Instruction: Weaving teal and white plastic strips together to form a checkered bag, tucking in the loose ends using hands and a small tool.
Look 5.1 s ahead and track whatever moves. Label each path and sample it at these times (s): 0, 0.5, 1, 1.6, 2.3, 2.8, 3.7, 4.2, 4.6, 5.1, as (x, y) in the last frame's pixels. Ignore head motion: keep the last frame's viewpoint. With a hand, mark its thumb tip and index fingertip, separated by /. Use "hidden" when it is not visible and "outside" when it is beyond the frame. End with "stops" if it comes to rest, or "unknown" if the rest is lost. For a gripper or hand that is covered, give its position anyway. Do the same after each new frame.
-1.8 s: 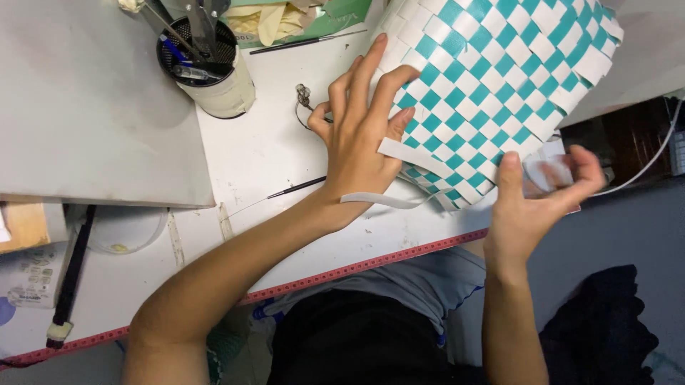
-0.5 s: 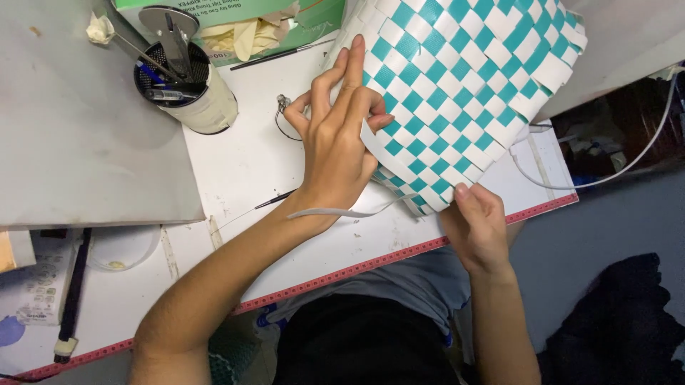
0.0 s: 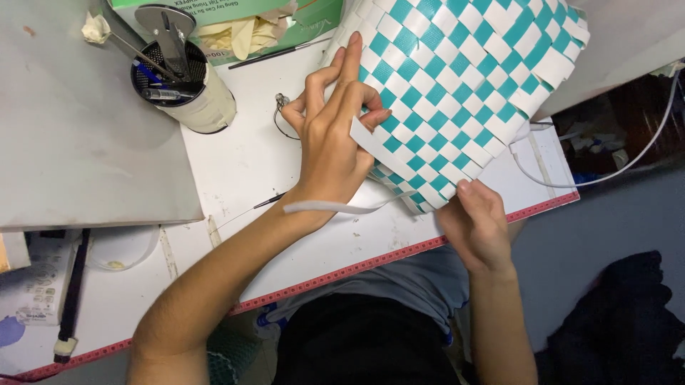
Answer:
left hand: (358, 120)/(375, 66) (365, 107)/(370, 119) (354, 108)/(366, 112) (361, 105)/(368, 115) (357, 109)/(370, 105) (363, 104)/(363, 117) (350, 120)/(362, 118) (359, 106)/(362, 120) (347, 119)/(363, 109) (381, 107)/(364, 122)
right hand: (458, 183)/(438, 155) (452, 177)/(435, 177) (444, 183)/(456, 211) (447, 178)/(437, 201) (443, 181)/(442, 213) (464, 172)/(456, 192) (467, 172)/(448, 176) (472, 156)/(467, 165) (472, 157)/(452, 157) (449, 158)/(437, 161)

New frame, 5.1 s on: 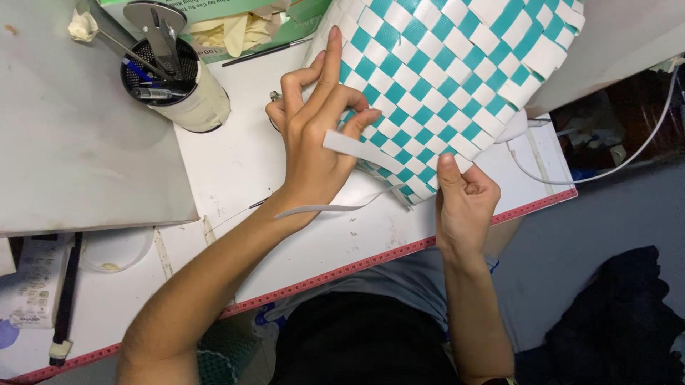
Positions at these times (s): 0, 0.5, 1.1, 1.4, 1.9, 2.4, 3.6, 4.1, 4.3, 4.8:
teal and white woven bag: (442, 73) (443, 80) (451, 83) (451, 84) (447, 86) (444, 84) (446, 83) (440, 78) stops
left hand: (375, 106)/(358, 122) (342, 112)/(355, 121) (367, 102)/(356, 122) (374, 103)/(358, 127) (354, 98)/(357, 121) (362, 96)/(362, 114) (364, 96)/(350, 116) (329, 101)/(334, 93) (328, 103)/(336, 86) (327, 92)/(333, 101)
right hand: (445, 157)/(433, 160) (412, 168)/(421, 148) (414, 167)/(422, 142) (411, 171)/(420, 146) (408, 171)/(414, 149) (432, 177)/(420, 156) (418, 184)/(408, 186) (417, 182)/(408, 194) (418, 176)/(424, 203) (415, 180)/(410, 187)

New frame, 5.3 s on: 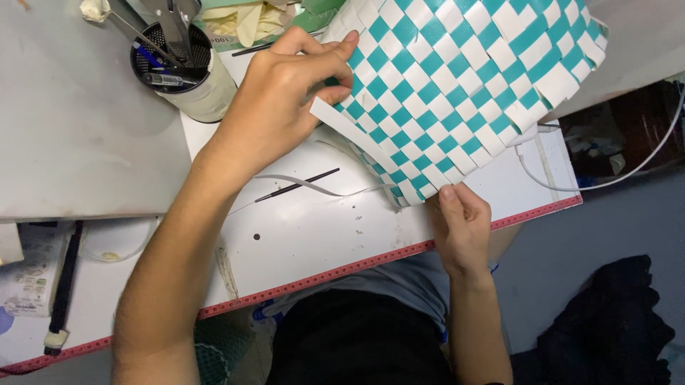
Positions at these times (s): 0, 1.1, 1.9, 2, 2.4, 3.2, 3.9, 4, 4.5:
left hand: (342, 80)/(348, 94) (371, 94)/(353, 103) (372, 87)/(353, 103) (369, 85)/(353, 102) (370, 87)/(355, 29) (365, 82)/(349, 94) stops
right hand: (443, 187)/(423, 187) (432, 181)/(416, 178) (422, 171)/(412, 162) (420, 172)/(414, 164) (419, 173)/(403, 155) (417, 187)/(418, 212) (412, 184)/(413, 192) (412, 183)/(423, 202) (417, 180)/(415, 197)

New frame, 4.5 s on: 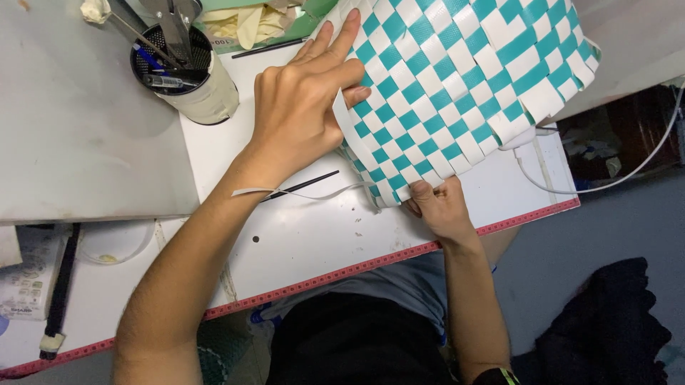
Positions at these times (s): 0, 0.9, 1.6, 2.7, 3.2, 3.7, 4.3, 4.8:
teal and white woven bag: (452, 77) (451, 72) (455, 72) (454, 70) (463, 62) (455, 79) (459, 84) (457, 86)
left hand: (361, 80)/(343, 95) (361, 73)/(340, 96) (367, 176)/(343, 153) (350, 104)/(323, 120) (365, 166)/(364, 169) (429, 197)/(406, 201) (411, 175)/(432, 153) (410, 190)/(431, 159)
right hand: (415, 183)/(413, 200) (402, 191)/(403, 211) (401, 186)/(396, 213) (403, 177)/(410, 206) (417, 169)/(434, 166) (405, 195)/(415, 176) (468, 185)/(474, 213) (448, 181)/(466, 210)

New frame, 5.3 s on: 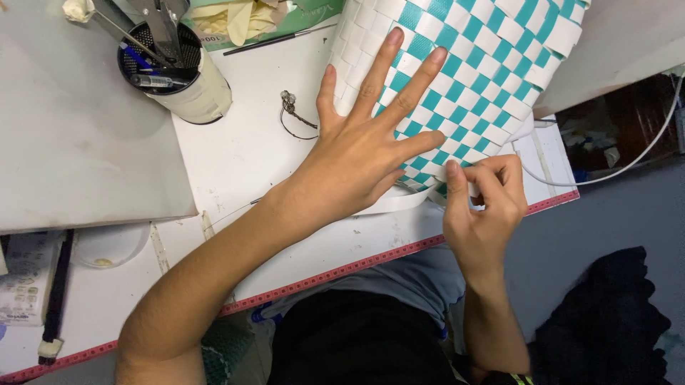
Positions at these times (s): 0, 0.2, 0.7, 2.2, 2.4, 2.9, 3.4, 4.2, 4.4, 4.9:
teal and white woven bag: (454, 73) (453, 73) (452, 73) (449, 67) (449, 68) (454, 46) (448, 55) (451, 54) (455, 53) (456, 39)
thin black pointed tool: (257, 201) (257, 201) (257, 201) (257, 201) (257, 201) (257, 201) (257, 201) (257, 201) (257, 201) (270, 155)
left hand: (387, 153)/(423, 149) (380, 146)/(420, 149) (375, 147)/(420, 142) (374, 138)/(414, 148) (413, 149)/(401, 156) (430, 157)/(398, 154) (395, 179)/(394, 148) (387, 141)/(358, 62) (391, 139)/(359, 71) (393, 128)/(397, 136)
right hand: (452, 162)/(452, 185) (451, 165)/(449, 189) (437, 156)/(431, 177) (441, 152)/(421, 174) (441, 151)/(421, 174) (437, 156)/(417, 178) (438, 157)/(417, 176) (416, 160)/(407, 167) (415, 145)/(409, 156) (407, 143)/(403, 149)

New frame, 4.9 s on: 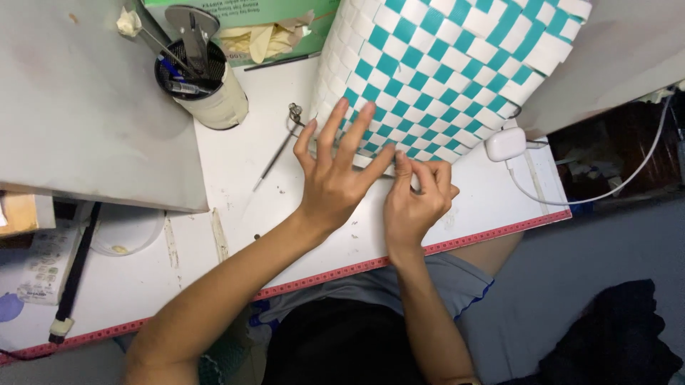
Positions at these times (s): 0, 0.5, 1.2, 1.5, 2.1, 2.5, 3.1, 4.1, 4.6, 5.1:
teal and white woven bag: (445, 64) (443, 64) (439, 77) (441, 74) (462, 78) (463, 89) (470, 89) (466, 85) (462, 79) (462, 80)
thin black pointed tool: (276, 156) (266, 147) stops
left hand: (388, 139)/(391, 146) (388, 151)/(378, 161) (356, 140)/(353, 154) (331, 128)/(338, 139) (375, 159)/(372, 162) (406, 167)/(398, 185) (419, 135)/(452, 82) (406, 129)/(446, 78) (395, 118)/(442, 75) (390, 122)/(443, 81)
right hand: (402, 154)/(398, 161) (400, 163)/(398, 170) (420, 172)/(422, 165) (425, 169)/(430, 165) (441, 172)/(474, 174) (409, 176)/(409, 180) (432, 171)/(437, 179) (420, 153)/(424, 172) (413, 147)/(419, 165) (426, 165)/(423, 173)

